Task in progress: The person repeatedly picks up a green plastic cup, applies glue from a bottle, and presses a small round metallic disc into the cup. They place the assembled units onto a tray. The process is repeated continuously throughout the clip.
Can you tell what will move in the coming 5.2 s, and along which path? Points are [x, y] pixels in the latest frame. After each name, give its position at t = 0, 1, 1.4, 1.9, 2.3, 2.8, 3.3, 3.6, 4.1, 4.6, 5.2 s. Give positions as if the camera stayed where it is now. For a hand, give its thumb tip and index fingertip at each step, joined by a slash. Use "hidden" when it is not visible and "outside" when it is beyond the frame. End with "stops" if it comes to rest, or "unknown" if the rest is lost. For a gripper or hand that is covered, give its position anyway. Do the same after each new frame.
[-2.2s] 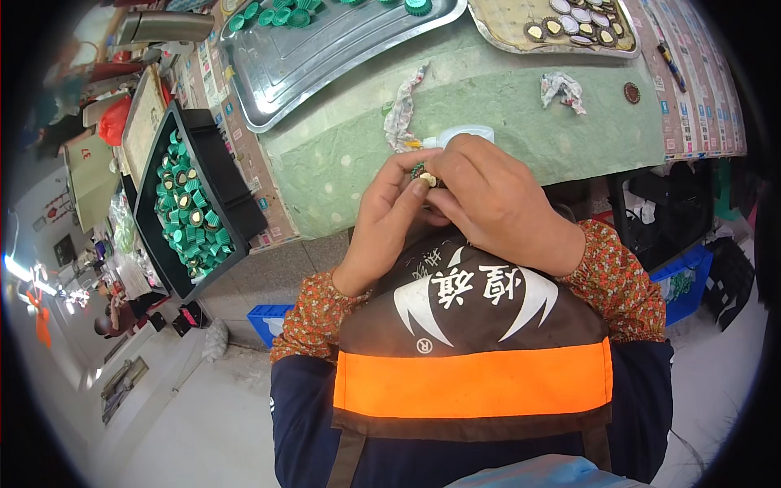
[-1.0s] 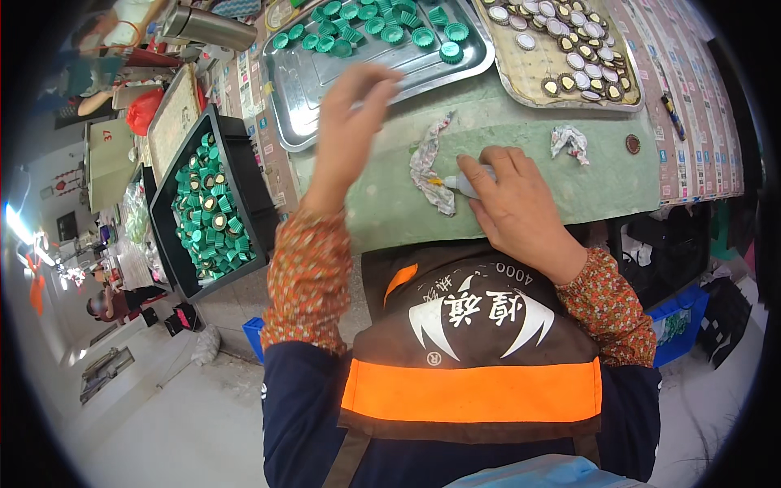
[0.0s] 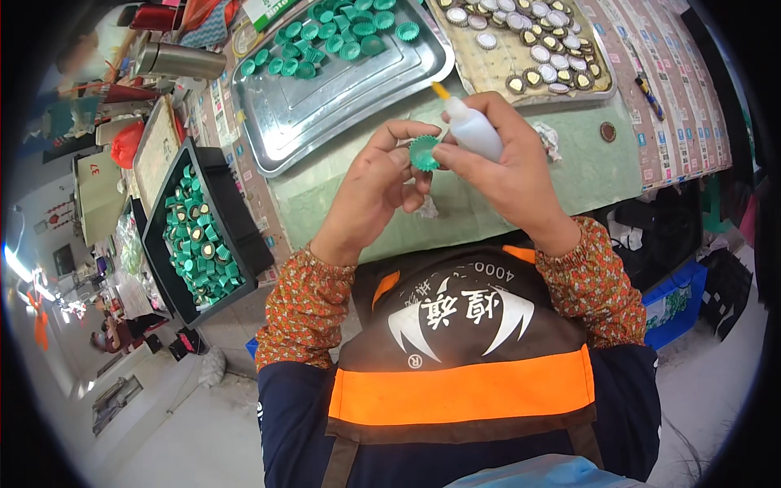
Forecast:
white glue bottle with yellow nozzle: [472, 129] [467, 221] [459, 248] [458, 252] [461, 237] [451, 198] [445, 185] stops
green fluted plastic cup: [425, 152] [402, 201] [406, 208] [409, 214] [400, 215] [377, 214] [369, 206] [382, 197] [399, 203] [407, 205] [411, 213]
brown disc with gold center: [515, 84] [515, 84] [515, 84] [515, 84] [515, 84] [515, 84] [514, 83] [513, 83] [507, 173] [505, 172] [420, 217]
left hand: [404, 150]/[426, 129] [387, 210]/[406, 173] [396, 223]/[409, 182] [401, 228]/[412, 189] [385, 219]/[408, 205] [379, 226]/[376, 192] [365, 220]/[368, 186] [370, 207]/[383, 178] [380, 208]/[404, 178] [392, 215]/[413, 183] [404, 222]/[419, 192]
right hand: [446, 147]/[456, 121] [466, 234]/[462, 191] [452, 256]/[453, 229] [451, 257]/[453, 235] [454, 243]/[459, 220] [449, 200]/[455, 181] [508, 104]/[510, 94] [517, 77]/[520, 67] [518, 165]/[510, 152] [517, 185]/[511, 162] [441, 233]/[424, 202]

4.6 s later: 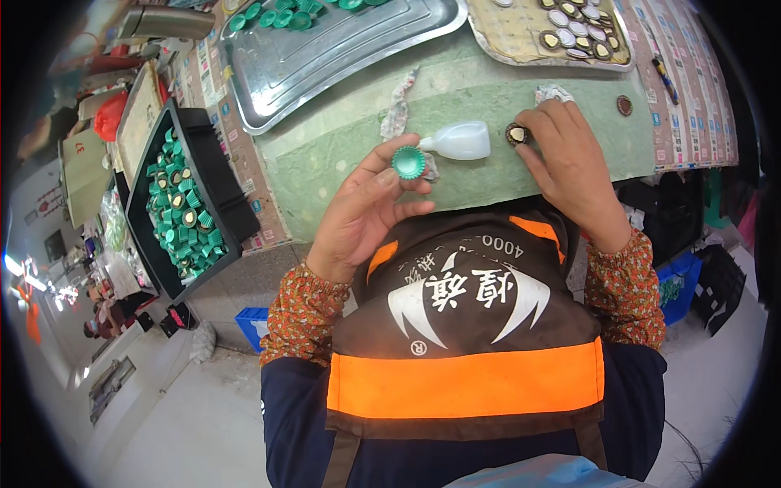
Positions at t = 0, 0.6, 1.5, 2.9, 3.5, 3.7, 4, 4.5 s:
white glue bottle with yellow nozzle: [459, 140] [459, 140] [459, 140] [475, 137] [452, 41] [448, 60] [456, 95] [476, 115]
green fluted plastic cup: [409, 162] [413, 172] [417, 180] hidden hidden hidden hidden hidden
brown disc with gold center: [517, 133] [425, 176] [418, 184] hidden hidden hidden hidden hidden
green fluted plastic cup: hidden hidden hidden [353, 6] [379, 50] [415, 83] [435, 130] [409, 138]
left hand: [393, 173]/[415, 140] [406, 181]/[422, 150] [416, 183]/[418, 162] [354, 2]/outside [370, 52]/[355, 50] [407, 100]/[388, 96] [419, 132]/[423, 105] [398, 143]/[416, 128]
right hand: [529, 149]/[525, 123] [447, 194]/[431, 158] [437, 198]/[438, 175] [486, 159]/[471, 119] [424, 72]/[433, 31] [428, 88]/[432, 55] [444, 118]/[446, 96] [452, 134]/[456, 105]

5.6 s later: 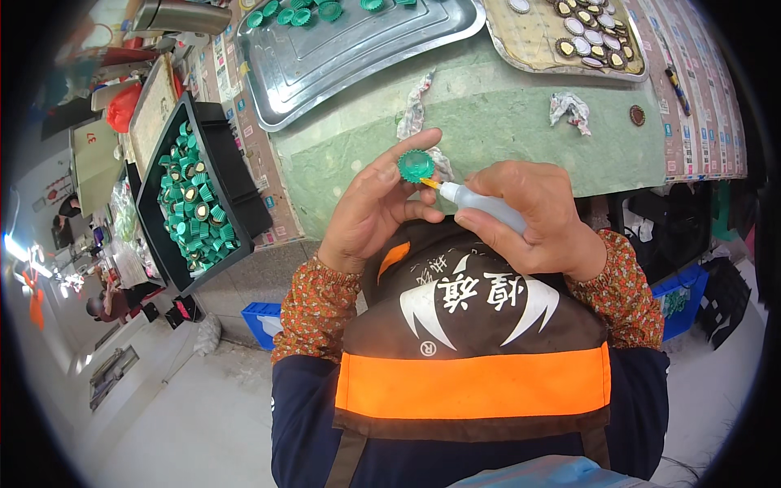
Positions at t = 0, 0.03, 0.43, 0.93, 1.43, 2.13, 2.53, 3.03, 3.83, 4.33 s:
white glue bottle with yellow nozzle: [486, 207] [486, 207] [487, 205] [495, 157] [469, 148] [461, 148] [465, 138] stops
green fluted plastic cup: [416, 166] [416, 166] [421, 171] [396, 173] [373, 171] [373, 174] [377, 164] [381, 157] [413, 161] [424, 169]
brown disc with gold center: hidden hidden hidden hidden hidden hidden hidden [520, 31] [524, 123] [439, 175]
left hand: [391, 162]/[431, 136] [392, 162]/[432, 137] [398, 163]/[438, 148] [370, 157]/[417, 166] [356, 165]/[379, 148] [350, 162]/[384, 146] [371, 173]/[383, 138] [365, 155]/[395, 135] [395, 164]/[416, 139] [405, 170]/[433, 148]
right hand: [471, 217]/[478, 193] [470, 217]/[477, 193] [471, 216]/[479, 193] [478, 168]/[487, 146] [460, 159]/[465, 132] [455, 155]/[459, 128] [524, 66]/[525, 45] [532, 37]/[530, 32] [535, 138]/[533, 114] [461, 196]/[447, 158]

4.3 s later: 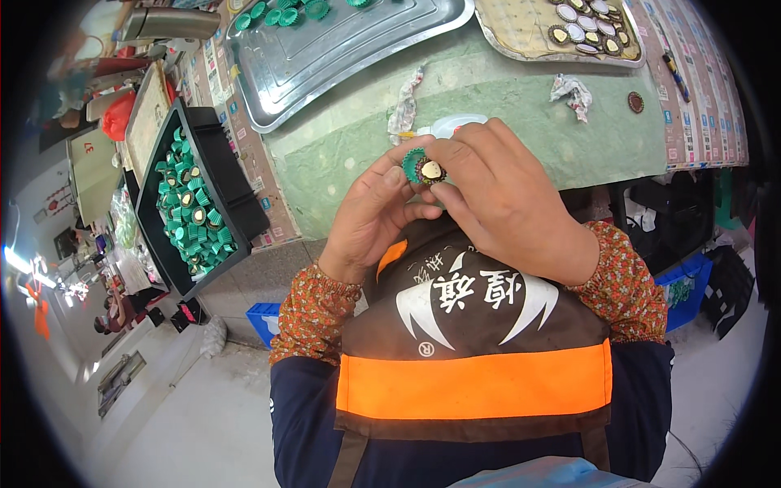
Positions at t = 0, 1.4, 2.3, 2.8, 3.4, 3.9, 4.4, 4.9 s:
white glue bottle with yellow nozzle: [456, 124] [456, 124] [456, 124] [443, 137] [488, 64] [474, 101] [477, 162] [475, 196]
green fluted plastic cup: [416, 165] [425, 175] [351, 168] hidden hidden hidden hidden hidden
brown disc with gold center: [431, 170] [425, 180] [350, 168] hidden hidden hidden hidden hidden
green fluted plastic cup: outside outside outside outside [430, 65] [439, 139] [384, 145] [396, 161]
left hand: [396, 167]/[425, 142] [421, 181]/[423, 156] [334, 172]/[343, 152] [304, 52]/[309, 42] [425, 65]/[418, 48] [431, 152]/[441, 118] [360, 147]/[401, 123] [368, 155]/[413, 134]
right hand: [454, 191]/[438, 152] [446, 195]/[449, 170] [461, 170]/[464, 155] [473, 151]/[453, 117] [465, 95]/[479, 64] [445, 127]/[458, 109] [470, 182]/[464, 134] [455, 211]/[464, 175]

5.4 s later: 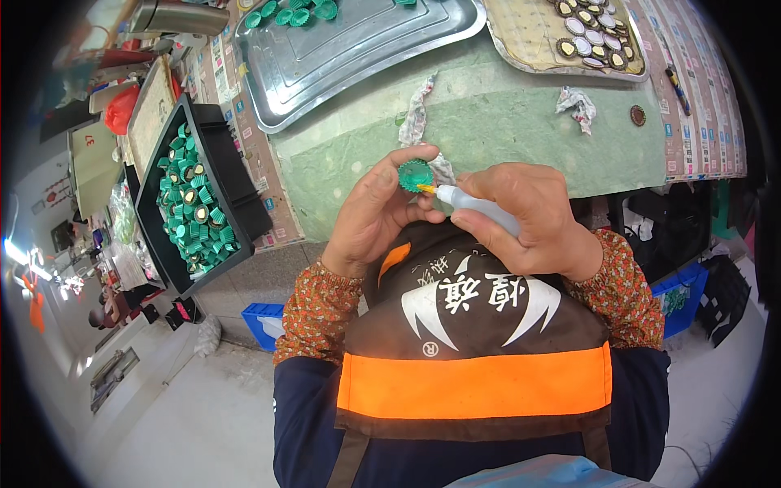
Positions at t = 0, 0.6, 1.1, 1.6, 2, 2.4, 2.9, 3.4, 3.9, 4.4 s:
white glue bottle with yellow nozzle: [481, 210] [491, 156] [456, 150] [466, 139] stops
green fluted plastic cup: [415, 174] [403, 184] [378, 179] [375, 152] [379, 145] [401, 173] [410, 173] [426, 174] [428, 169] [433, 178]
brown disc with gold center: hidden hidden hidden hidden hidden [533, 134] [533, 134] [533, 128] [455, 168] [442, 181]
left hand: [386, 162]/[430, 151] [375, 167]/[419, 181] [353, 169]/[381, 156] [360, 169]/[355, 127] [369, 157]/[362, 109] [391, 188]/[386, 138] [393, 182]/[407, 152] [407, 184]/[423, 152] [409, 174]/[436, 147] [421, 185]/[437, 153]
right hand: [460, 221]/[470, 190] [475, 170]/[482, 143] [461, 154]/[465, 130] [561, 33]/[565, 28] [547, 57]/[547, 52] [551, 137]/[550, 122] [537, 145]/[555, 133] [539, 144]/[543, 119] [478, 185]/[465, 148] [463, 198]/[447, 162]

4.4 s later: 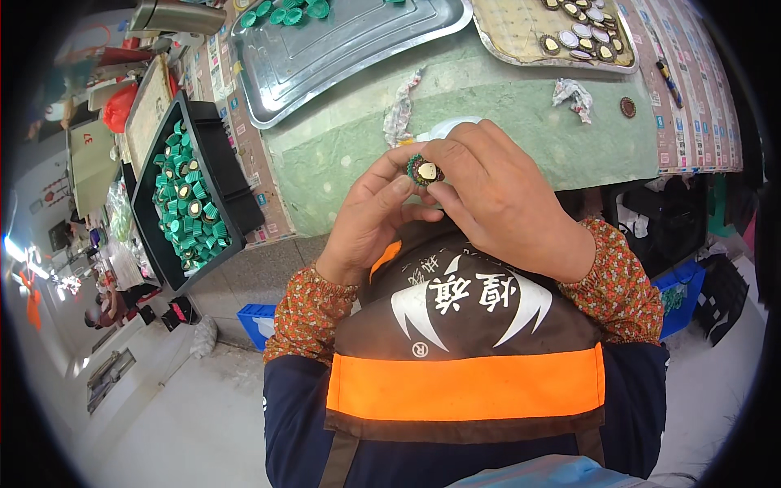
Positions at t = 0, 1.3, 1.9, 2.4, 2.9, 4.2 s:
white glue bottle with yellow nozzle: [449, 127] [449, 127] [449, 127] [449, 127] [449, 127] [492, 99]
brown disc with gold center: [427, 171] [425, 184] [420, 187] [422, 186] [411, 182] hidden
left hand: [408, 176]/[424, 146] [425, 188]/[421, 166] [420, 188]/[418, 170] [414, 183]/[416, 169] [411, 176]/[408, 166] [366, 33]/[362, 25]
right hand: [449, 188]/[431, 152] [436, 190]/[449, 187] [432, 189]/[444, 184] [427, 191]/[442, 183] [440, 172]/[431, 179] [474, 118]/[481, 97]

